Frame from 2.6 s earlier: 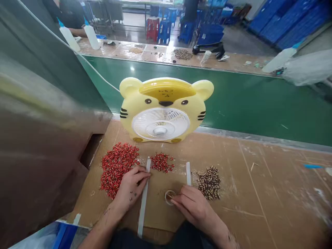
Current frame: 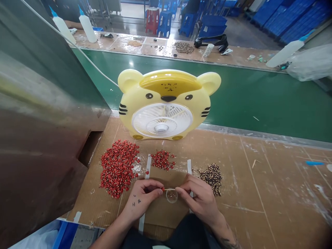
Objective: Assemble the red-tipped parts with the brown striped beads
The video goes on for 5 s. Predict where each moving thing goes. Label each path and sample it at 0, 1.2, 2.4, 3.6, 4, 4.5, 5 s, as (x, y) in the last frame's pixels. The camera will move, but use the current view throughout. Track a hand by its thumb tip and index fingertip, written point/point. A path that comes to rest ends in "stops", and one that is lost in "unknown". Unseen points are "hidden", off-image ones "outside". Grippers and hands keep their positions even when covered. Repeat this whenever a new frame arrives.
thin wooden applicator stick: (171, 190) (172, 195) (172, 195) (172, 195) (172, 195) (174, 197) (173, 194)
small red-tipped part: (163, 190) (165, 190) (170, 199) hidden hidden hidden hidden
left hand: (163, 191)/(164, 188) (164, 192)/(166, 190) (166, 200)/(175, 200) (137, 171)/(142, 169) (148, 171)/(152, 173) (152, 179)/(157, 180) (163, 190)/(163, 186)
right hand: (180, 187)/(182, 196) (192, 182)/(188, 183) (174, 199)/(171, 205) (192, 189)/(187, 185) (184, 193)/(179, 186) (178, 198)/(176, 202) (179, 195)/(177, 200)

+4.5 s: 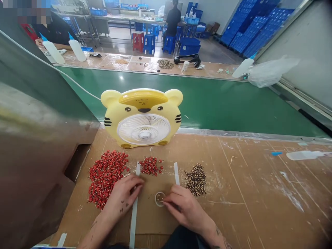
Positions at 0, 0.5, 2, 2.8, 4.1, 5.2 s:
small red-tipped part: hidden (149, 192) (152, 195) (151, 196) (151, 195) (155, 198)
left hand: (140, 185)/(145, 186) (150, 194)/(151, 191) (154, 196)/(153, 193) (152, 196)/(152, 193) (152, 195)/(152, 193) (152, 199)/(157, 199)
right hand: (165, 201)/(164, 205) (166, 197)/(165, 203) (166, 192)/(169, 202) (187, 173)/(185, 172) (181, 169)/(180, 173) (157, 198)/(155, 200)

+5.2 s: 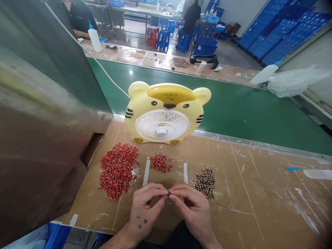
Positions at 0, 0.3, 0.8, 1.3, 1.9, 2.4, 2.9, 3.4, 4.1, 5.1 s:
small red-tipped part: (169, 194) (168, 195) (169, 192) (164, 161) hidden hidden hidden hidden hidden hidden
left hand: (166, 196)/(171, 196) (165, 196)/(169, 198) (166, 193)/(171, 195) (160, 163)/(165, 163) (140, 164)/(143, 167) (138, 163)/(141, 168) (140, 163)/(141, 169) (147, 181)/(154, 188) (158, 194)/(157, 191) (161, 194)/(161, 191)
right hand: (171, 195)/(169, 196) (172, 197)/(168, 198) (170, 192)/(167, 195) (183, 189)/(179, 186) (173, 190)/(171, 194) (172, 197)/(170, 200) (172, 198)/(170, 200) (174, 195)/(171, 197) stops

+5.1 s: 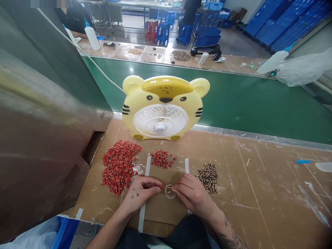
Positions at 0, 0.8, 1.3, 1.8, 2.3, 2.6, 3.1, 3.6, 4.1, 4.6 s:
small red-tipped part: (161, 187) (163, 190) (162, 190) (162, 189) (162, 190) (162, 190) (162, 190) (168, 192) (169, 199) (170, 200)
brown striped bead: hidden hidden hidden hidden hidden (204, 168) (205, 166) (180, 192) (171, 198) (170, 199)
left hand: (161, 189)/(162, 186) (165, 193)/(165, 190) (164, 191)/(164, 189) (163, 190)/(162, 188) (163, 190)/(162, 188) (163, 190)/(163, 188) (164, 191)/(163, 189) (167, 193)/(168, 193) (166, 200)/(172, 201) (167, 201)/(170, 204)
right hand: (174, 188)/(173, 192) (178, 188)/(175, 193) (182, 188)/(184, 197) (201, 171)/(198, 172) (202, 168)/(201, 172) (206, 171)/(206, 173) (209, 169)/(205, 168) (182, 194)/(184, 194) (171, 202)/(172, 204) (171, 200)/(168, 203)

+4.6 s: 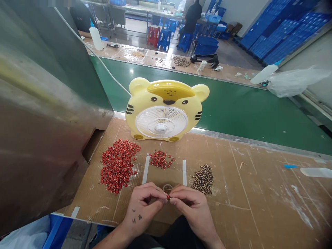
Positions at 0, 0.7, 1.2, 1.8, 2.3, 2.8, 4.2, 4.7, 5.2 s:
small red-tipped part: (169, 198) (173, 179) (172, 164) hidden hidden hidden hidden hidden hidden
small red-tipped part: hidden hidden hidden hidden (156, 187) (156, 199) (161, 188) stops
brown striped bead: (169, 197) (174, 178) (173, 164) hidden hidden hidden hidden hidden hidden
left hand: (166, 199)/(169, 202) (157, 179)/(161, 174) (134, 161)/(135, 167) (134, 159)/(137, 162) (155, 189)/(156, 186) (157, 200)/(157, 195) (162, 190)/(163, 186) stops
right hand: (169, 198)/(167, 201) (177, 178)/(174, 181) (177, 167)/(173, 168) (173, 191)/(171, 194) (170, 189)/(170, 192) (169, 193)/(167, 194) (176, 191)/(174, 195) (179, 190)/(175, 194) (181, 187)/(182, 196)

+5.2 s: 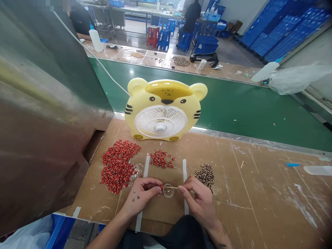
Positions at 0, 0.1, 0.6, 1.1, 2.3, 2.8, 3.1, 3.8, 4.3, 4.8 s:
small red-tipped part: (161, 187) (162, 187) (161, 187) (160, 187) (167, 193) (166, 197) (171, 183) hidden hidden hidden
brown striped bead: hidden hidden hidden (196, 173) (168, 191) (166, 197) (171, 183) hidden hidden hidden
left hand: (163, 189)/(164, 186) (163, 189)/(163, 186) (161, 188)/(161, 186) (160, 189)/(161, 186) (165, 194)/(169, 193) (163, 198)/(167, 201) (167, 183)/(172, 185) (131, 165)/(135, 167) (136, 166)/(138, 170) (141, 165)/(145, 168)
right hand: (181, 186)/(183, 195) (177, 187)/(181, 196) (199, 176)/(195, 177) (198, 174)/(195, 177) (170, 194)/(166, 195) (167, 197)/(163, 200) (173, 186)/(170, 184) (172, 186)/(170, 186) (172, 187)/(172, 191) (171, 190)/(169, 192)

